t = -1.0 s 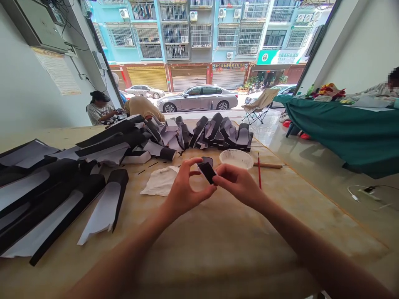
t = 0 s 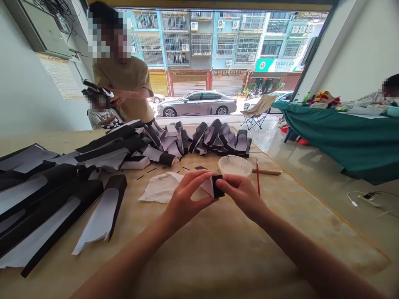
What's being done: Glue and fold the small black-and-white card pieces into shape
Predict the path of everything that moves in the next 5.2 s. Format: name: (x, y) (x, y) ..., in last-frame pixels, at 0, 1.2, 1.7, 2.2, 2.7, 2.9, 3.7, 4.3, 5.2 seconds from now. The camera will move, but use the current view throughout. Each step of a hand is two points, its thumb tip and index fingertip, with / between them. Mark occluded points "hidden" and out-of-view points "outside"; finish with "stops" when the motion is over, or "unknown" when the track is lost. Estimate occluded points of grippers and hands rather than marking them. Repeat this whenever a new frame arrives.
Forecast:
black-and-white folded card piece: (213, 186) (192, 125) (204, 126) stops
black-and-white folded card piece: hidden hidden hidden hidden hidden (99, 153) (195, 170) (199, 176) (207, 177)
white wiping cloth: (161, 188) (176, 190) (185, 178) (184, 191) (190, 177) (187, 167) stops
left hand: (214, 196)/(214, 174) (178, 185)/(179, 186) (190, 180)/(194, 177) (195, 197)/(200, 198) (144, 165)/(145, 156) (112, 153)/(108, 147) (198, 173)/(194, 157) (198, 182)/(203, 180) (204, 186)/(207, 187)
right hand: (216, 179)/(218, 192) (190, 132)/(192, 128) (189, 177)/(195, 183) (195, 194)/(186, 194) (201, 188)/(196, 176) (199, 189)/(195, 185) (196, 190)/(197, 168) (199, 186)/(200, 169) (209, 179)/(211, 177)

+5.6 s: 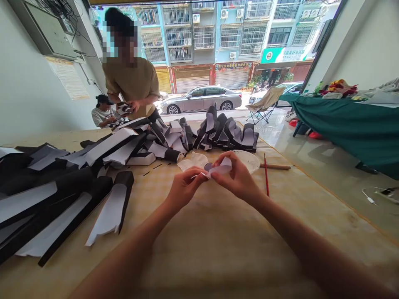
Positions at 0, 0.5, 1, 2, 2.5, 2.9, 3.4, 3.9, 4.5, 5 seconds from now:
black-and-white folded card piece: (215, 170) (216, 172) (216, 172) (208, 172) (208, 171) (207, 172) (208, 169) (206, 169) (195, 160) (194, 160)
left hand: (207, 176)/(211, 180) (209, 179)/(212, 182) (214, 186)/(213, 182) (214, 179)/(210, 185) (213, 179)/(211, 185) (212, 178)/(214, 178) (212, 178)/(213, 180) (206, 173)/(208, 178) (209, 177)/(210, 180) (210, 178)/(211, 182)
right hand: (211, 175)/(217, 166) (208, 176)/(213, 175) (208, 177)/(214, 176) (211, 172)/(206, 165) (214, 173)/(206, 171) (212, 173)/(205, 171) (210, 173)/(205, 171) (210, 171)/(211, 172) (210, 173)/(209, 174) (210, 174)/(210, 176)

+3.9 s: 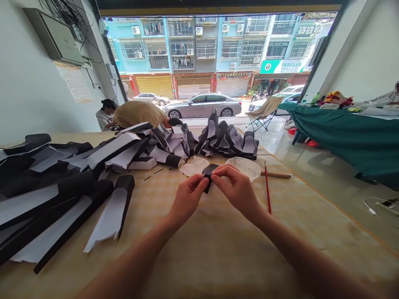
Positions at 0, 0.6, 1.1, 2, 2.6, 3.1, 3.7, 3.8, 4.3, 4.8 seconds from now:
black-and-white folded card piece: (209, 174) (198, 165) (197, 165) (202, 171) (200, 172) (201, 171) (199, 170) (198, 170) (205, 170) (204, 172)
long red glue brush: (267, 187) (267, 187) (267, 187) (267, 187) (267, 187) (267, 187) (268, 188) (268, 188) (258, 148) (276, 138)
left hand: (209, 178)/(211, 183) (212, 182)/(213, 185) (213, 183)/(214, 187) (212, 183)/(213, 187) (212, 182)/(213, 186) (215, 184)/(216, 188) (204, 173)/(199, 171) (202, 172)/(195, 167) (204, 177)/(205, 166) (206, 173)/(196, 170)
right hand: (213, 176)/(214, 177) (213, 178)/(212, 179) (213, 179)/(213, 181) (213, 177)/(214, 181) (212, 178)/(212, 183) (212, 176)/(214, 181) (254, 165)/(258, 166) (256, 164)/(258, 165) (266, 145)/(266, 140) (261, 144)/(258, 148)

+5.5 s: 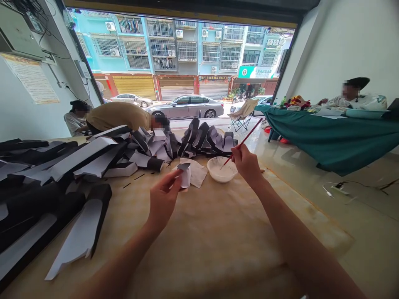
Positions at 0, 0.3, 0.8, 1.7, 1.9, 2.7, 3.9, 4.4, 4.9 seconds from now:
long red glue brush: (243, 141) (237, 145) (256, 142) (262, 155) (254, 168) (254, 171) (259, 167) (258, 169) (256, 170)
left hand: (183, 178)/(182, 171) (185, 180)/(182, 171) (185, 179)/(182, 169) (183, 182)/(181, 168) (182, 182)/(182, 169) (183, 184)/(182, 168) stops
right hand: (232, 149)/(232, 152) (227, 153)/(228, 155) (235, 148)/(236, 149) (232, 153)/(236, 155) (225, 166)/(229, 171) (212, 174)/(216, 176) (218, 170)/(221, 172) (216, 171)/(218, 174) (213, 172)/(215, 174)

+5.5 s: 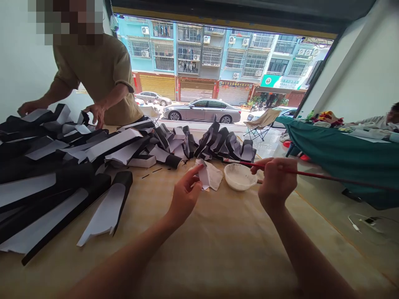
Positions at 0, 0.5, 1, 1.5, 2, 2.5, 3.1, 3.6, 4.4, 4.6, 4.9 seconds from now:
black-and-white folded card piece: (202, 174) (204, 174) (218, 179) (218, 178) (216, 178) (215, 178) (213, 177) (211, 172) (214, 178) stops
long red glue brush: (299, 173) (267, 184) (267, 183) (267, 183) (267, 183) (267, 183) (267, 183) (267, 183) (256, 192) (268, 182) (285, 164)
left hand: (200, 184)/(203, 166) (208, 190)/(208, 165) (218, 193)/(214, 169) (217, 191)/(216, 176) (220, 194)/(219, 194) (219, 195)/(217, 198) (213, 186)/(213, 184) (212, 184)/(202, 164) (216, 189)/(207, 168) (217, 192)/(208, 169) (216, 193)/(210, 169)
right hand: (265, 162)/(264, 163) (269, 177)/(262, 175) (228, 172)/(220, 165) (225, 176)/(221, 173) (222, 178)/(223, 180) (223, 180)/(224, 181) (222, 178)/(225, 181) (222, 173)/(224, 177) (261, 172)/(264, 173) (266, 167)/(264, 166) (263, 153)/(261, 149)

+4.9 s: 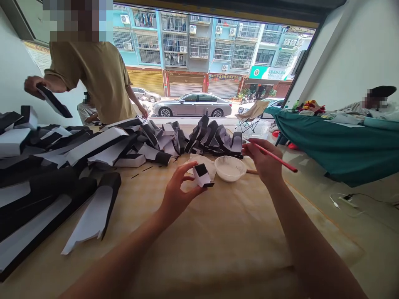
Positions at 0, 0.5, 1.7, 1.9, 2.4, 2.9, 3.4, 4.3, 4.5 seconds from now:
long red glue brush: (268, 154) (244, 142) (276, 160) (270, 163) (271, 162) (272, 161) (271, 162) (270, 156) (270, 154)
left hand: (204, 187)/(196, 165) (204, 187)/(198, 165) (204, 188)/(198, 165) (205, 189)/(199, 165) (205, 189)/(197, 166) (204, 189)/(198, 166) (204, 189)/(197, 166) (205, 189)/(201, 173) (204, 189)/(203, 172)
right hand: (248, 144)/(246, 141) (234, 155)/(232, 157) (269, 156)/(263, 161) (249, 165)/(244, 168) (251, 164)/(247, 167) (253, 162)/(248, 165) (249, 164)/(245, 167) (244, 157)/(246, 164) (239, 158)/(241, 165)

